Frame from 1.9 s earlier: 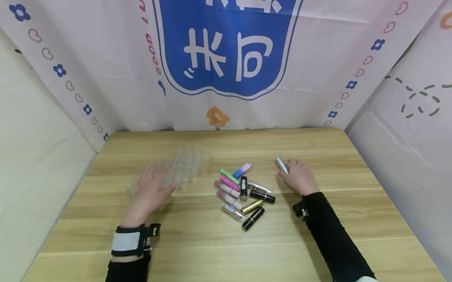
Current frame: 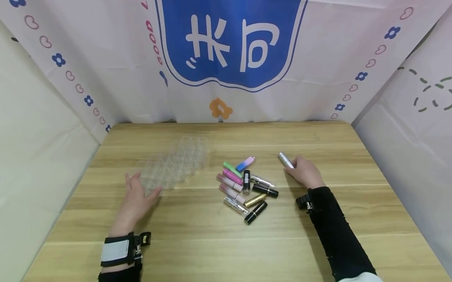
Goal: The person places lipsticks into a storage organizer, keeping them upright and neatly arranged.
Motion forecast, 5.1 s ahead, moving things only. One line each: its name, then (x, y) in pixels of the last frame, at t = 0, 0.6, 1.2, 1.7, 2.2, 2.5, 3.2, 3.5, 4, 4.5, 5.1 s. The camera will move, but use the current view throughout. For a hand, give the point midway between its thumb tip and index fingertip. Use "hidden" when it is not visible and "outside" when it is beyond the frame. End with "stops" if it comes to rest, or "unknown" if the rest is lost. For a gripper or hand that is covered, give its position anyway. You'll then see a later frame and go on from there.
clear plastic grid organizer: (173, 165) (174, 167) (173, 174) (175, 178) stops
matte silver lipstick: (286, 161) (286, 162) (287, 163) (287, 163) (286, 164) (280, 161) (261, 155) (250, 158) (227, 159) (216, 164) (214, 167)
left hand: (144, 179) (143, 181) (140, 185) (140, 186) (139, 184) (136, 181) (134, 172) stops
right hand: (282, 169) (283, 169) (284, 170) (285, 170) (285, 164) (277, 159) (255, 152) (242, 153) (219, 157) (208, 160) (205, 164)

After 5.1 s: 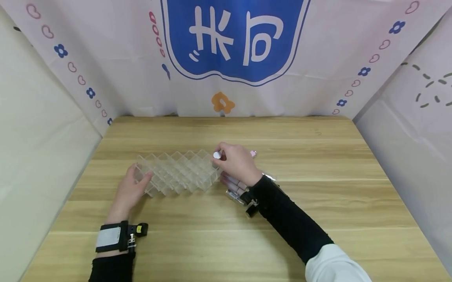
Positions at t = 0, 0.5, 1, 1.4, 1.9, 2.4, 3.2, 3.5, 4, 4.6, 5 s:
right hand: (208, 157) (206, 161) (206, 162) (207, 163) (207, 164) (209, 161) (232, 152) (241, 150) (246, 149) (245, 152) (245, 153)

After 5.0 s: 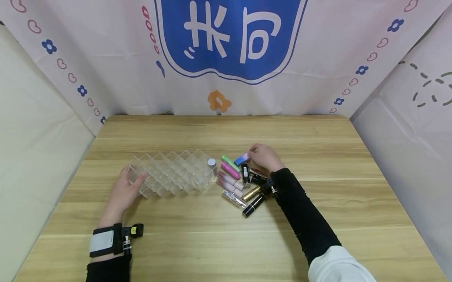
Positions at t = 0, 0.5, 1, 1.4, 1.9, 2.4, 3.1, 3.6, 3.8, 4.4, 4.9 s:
blue and pink gradient lipstick: (243, 158) (244, 160) (244, 159) (243, 159) (242, 156) (242, 152) (233, 149) (215, 158) (212, 161) (206, 167) (203, 166)
right hand: (242, 153) (245, 154) (245, 151) (244, 150) (243, 150) (242, 145) (232, 140) (216, 148) (213, 151) (208, 156) (206, 157)

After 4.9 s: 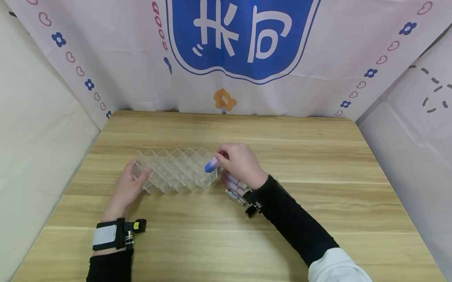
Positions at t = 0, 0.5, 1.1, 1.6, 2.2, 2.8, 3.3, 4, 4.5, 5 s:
right hand: (210, 155) (208, 156) (201, 162) (201, 165) (200, 167) (201, 167) (200, 168) (215, 167) (233, 163) (248, 165)

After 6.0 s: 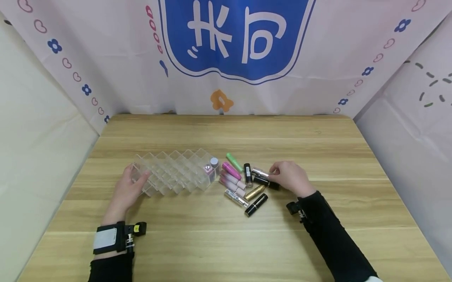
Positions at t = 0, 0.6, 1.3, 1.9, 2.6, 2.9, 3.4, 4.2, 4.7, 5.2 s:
shiny chrome lipstick: (262, 173) (262, 173) (263, 173) (262, 170) (264, 167) (260, 164) (248, 162) (227, 165) (212, 170) (203, 171)
right hand: (263, 175) (263, 178) (263, 177) (262, 171) (258, 165) (253, 161) (240, 160) (218, 162) (203, 167) (197, 167)

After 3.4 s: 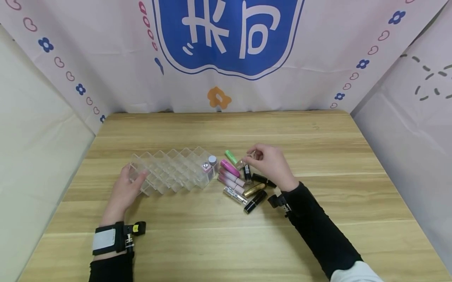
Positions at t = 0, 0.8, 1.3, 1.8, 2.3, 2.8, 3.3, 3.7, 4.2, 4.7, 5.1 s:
shiny chrome lipstick: (246, 160) (224, 164) (210, 169) (202, 170) (202, 172) (200, 172) (199, 173) stops
right hand: (239, 157) (216, 161) (201, 166) (195, 166) (194, 167) (193, 167) (190, 167) (190, 170) (191, 174) stops

